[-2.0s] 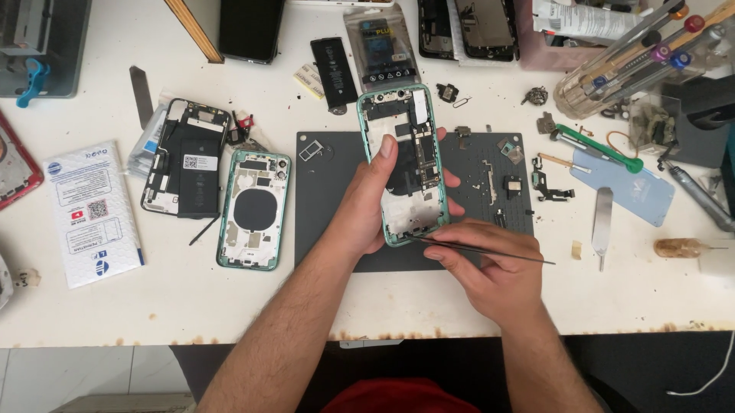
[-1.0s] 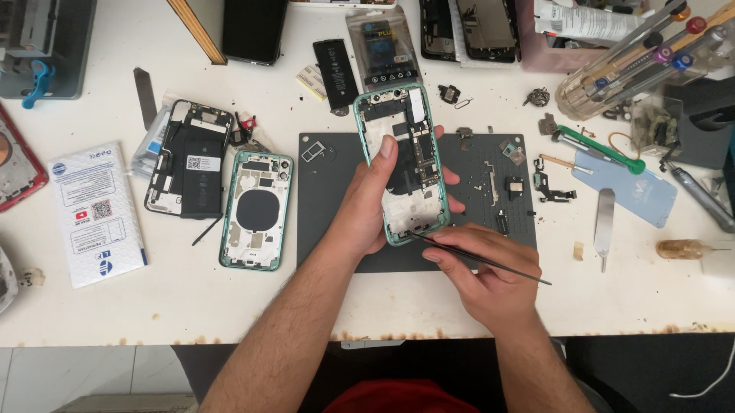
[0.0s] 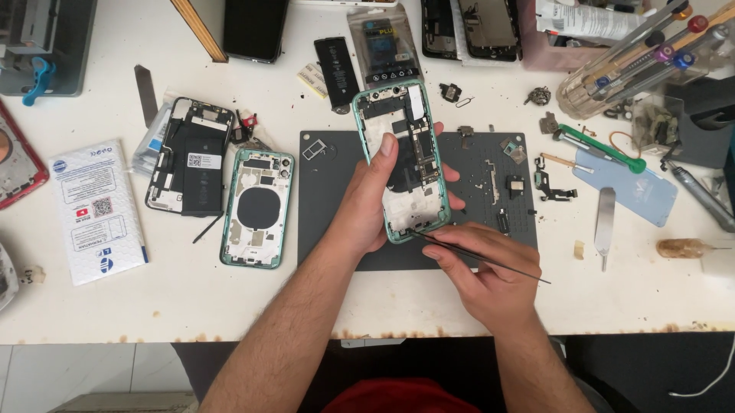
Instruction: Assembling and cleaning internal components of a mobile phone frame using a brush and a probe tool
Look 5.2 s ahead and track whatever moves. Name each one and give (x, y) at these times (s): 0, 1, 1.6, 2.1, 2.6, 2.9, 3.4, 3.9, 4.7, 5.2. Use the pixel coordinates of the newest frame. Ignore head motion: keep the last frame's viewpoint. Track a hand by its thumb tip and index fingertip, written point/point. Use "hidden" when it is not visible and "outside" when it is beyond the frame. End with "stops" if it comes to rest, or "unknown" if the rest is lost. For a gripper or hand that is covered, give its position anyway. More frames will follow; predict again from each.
black tweezers: (481, 257) (506, 241) (470, 237) (462, 240) stops
left hand: (391, 139)/(444, 128) (361, 130)/(446, 134) (370, 125)/(436, 144) stops
right hand: (427, 248)/(437, 237) (447, 231)/(454, 221) (426, 236)/(428, 226) (420, 236)/(422, 227) stops

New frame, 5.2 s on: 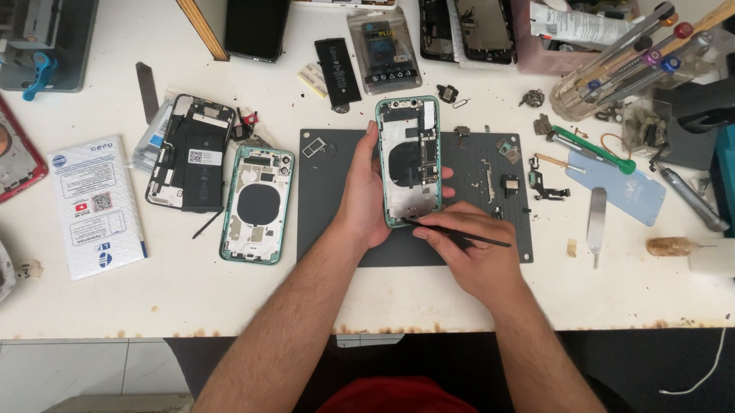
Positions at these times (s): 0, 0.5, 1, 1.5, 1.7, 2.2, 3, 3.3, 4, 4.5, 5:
left hand: (376, 125)/(435, 144) (375, 125)/(437, 146) (376, 124)/(436, 146) (375, 124)/(437, 146) (375, 125)/(437, 146) (380, 129)/(427, 139) (379, 131)/(423, 138) (378, 129)/(426, 138) (379, 131)/(419, 135) (378, 133)/(413, 131) (380, 133)/(409, 131)

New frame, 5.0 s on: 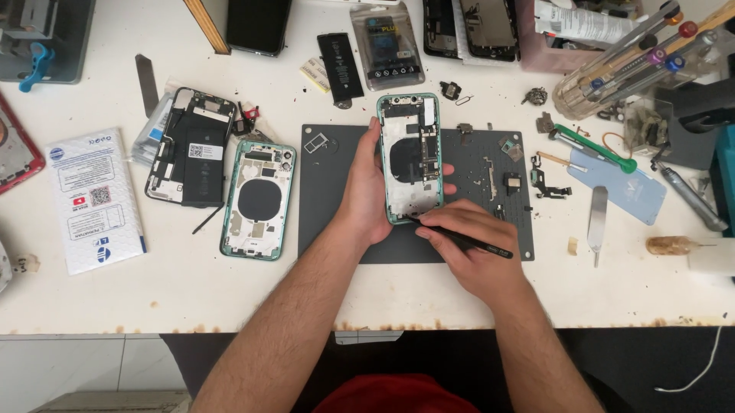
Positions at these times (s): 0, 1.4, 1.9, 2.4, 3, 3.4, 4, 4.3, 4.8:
left hand: (383, 130)/(412, 128) (380, 130)/(419, 132) (381, 131)/(414, 128) (378, 129)/(416, 130) (379, 126)/(429, 138) (380, 121)/(440, 141) (379, 122)/(437, 142) (379, 123)/(435, 140) (380, 126)/(416, 126)

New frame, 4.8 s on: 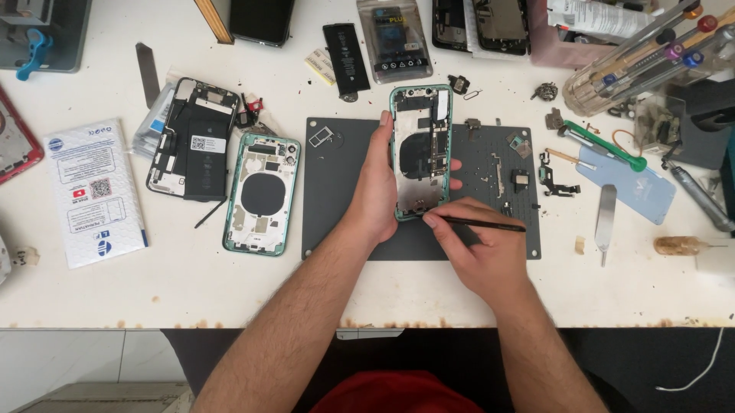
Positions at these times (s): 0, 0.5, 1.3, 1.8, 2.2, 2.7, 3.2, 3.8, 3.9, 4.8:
green phone frame with logic board: (420, 151) (409, 144) (400, 140) (401, 141) (393, 134) (388, 121) (379, 112) (369, 100) (359, 94) (391, 115)
black tweezers: (473, 221) (529, 200) (514, 192) (516, 191) (537, 188) (528, 200) (533, 194) (551, 187) (550, 187) (536, 196)
left hand: (388, 121)/(424, 121) (372, 112)/(427, 121) (366, 113)/(410, 112) (365, 113)/(417, 115) (352, 105)/(419, 113) (345, 99)/(410, 102) (337, 95)/(392, 87) (323, 78)/(383, 73) (312, 75)/(371, 66) (343, 93)/(416, 99)
right hand: (425, 214)/(427, 217) (483, 198)/(485, 198) (476, 191)/(477, 190) (482, 189)/(484, 185) (500, 184)/(501, 175) (493, 194)/(496, 183) (495, 190)/(502, 175) (511, 181)/(519, 170) (509, 181)/(516, 172) (495, 191)/(502, 179)

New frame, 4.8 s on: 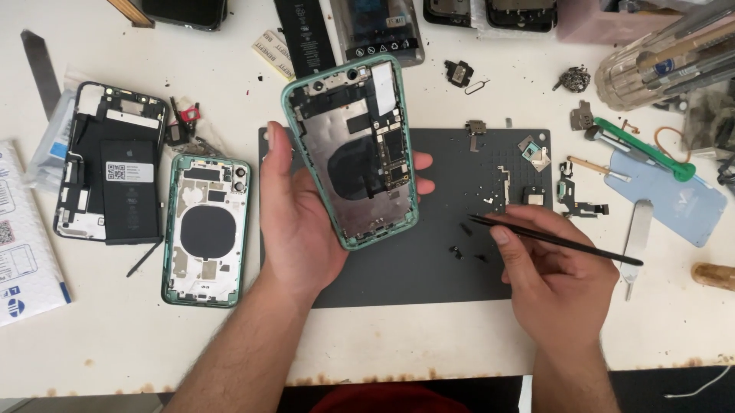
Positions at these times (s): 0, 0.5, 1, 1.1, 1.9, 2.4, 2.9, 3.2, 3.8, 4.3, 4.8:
green phone frame with logic board: (355, 151) (404, 179) (404, 182) (404, 182) (403, 183) (400, 182) (401, 181) (400, 182) (398, 181) (394, 179) (390, 177)
black tweezers: (556, 240) (476, 281) (462, 283) (462, 283) (458, 287) (458, 287) (456, 283) (456, 282) (456, 281) (452, 288) (454, 298)
left hand: (276, 130)/(394, 121) (342, 145)/(437, 158) (343, 147)/(436, 157) (343, 147)/(436, 158) (343, 146)/(433, 153) (342, 144)/(433, 152) (343, 144)/(433, 151) (342, 145)/(432, 151) (340, 143)/(430, 150) (336, 142)/(426, 147) (334, 140)/(423, 144)
right hand: (502, 230)/(511, 212) (422, 282)/(426, 263) (413, 285)/(417, 265) (413, 285)/(416, 264) (410, 285)/(413, 265) (407, 288)/(414, 264) (407, 283)/(414, 261) (409, 282)/(414, 262) (407, 282)/(411, 260) (402, 285)/(408, 263) (399, 288)/(409, 270)

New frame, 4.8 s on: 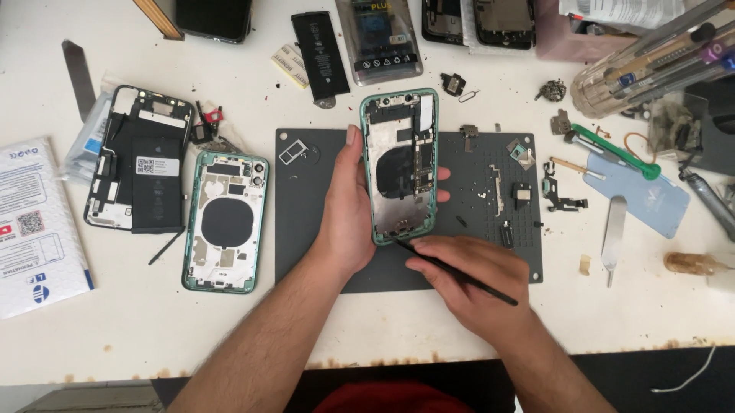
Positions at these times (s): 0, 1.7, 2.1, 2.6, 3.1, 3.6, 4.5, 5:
green phone frame with logic board: (400, 166) (404, 175) (405, 178) (401, 174) (406, 180) stops
black tweezers: (458, 272) hidden hidden (487, 261) (497, 281) (465, 275) (451, 278) (452, 277)
left hand: (353, 131)/(427, 140) (348, 131)/(436, 149) (361, 136)/(438, 148) (353, 134)/(427, 143) (360, 134)/(437, 154) (364, 133)/(445, 162) stops

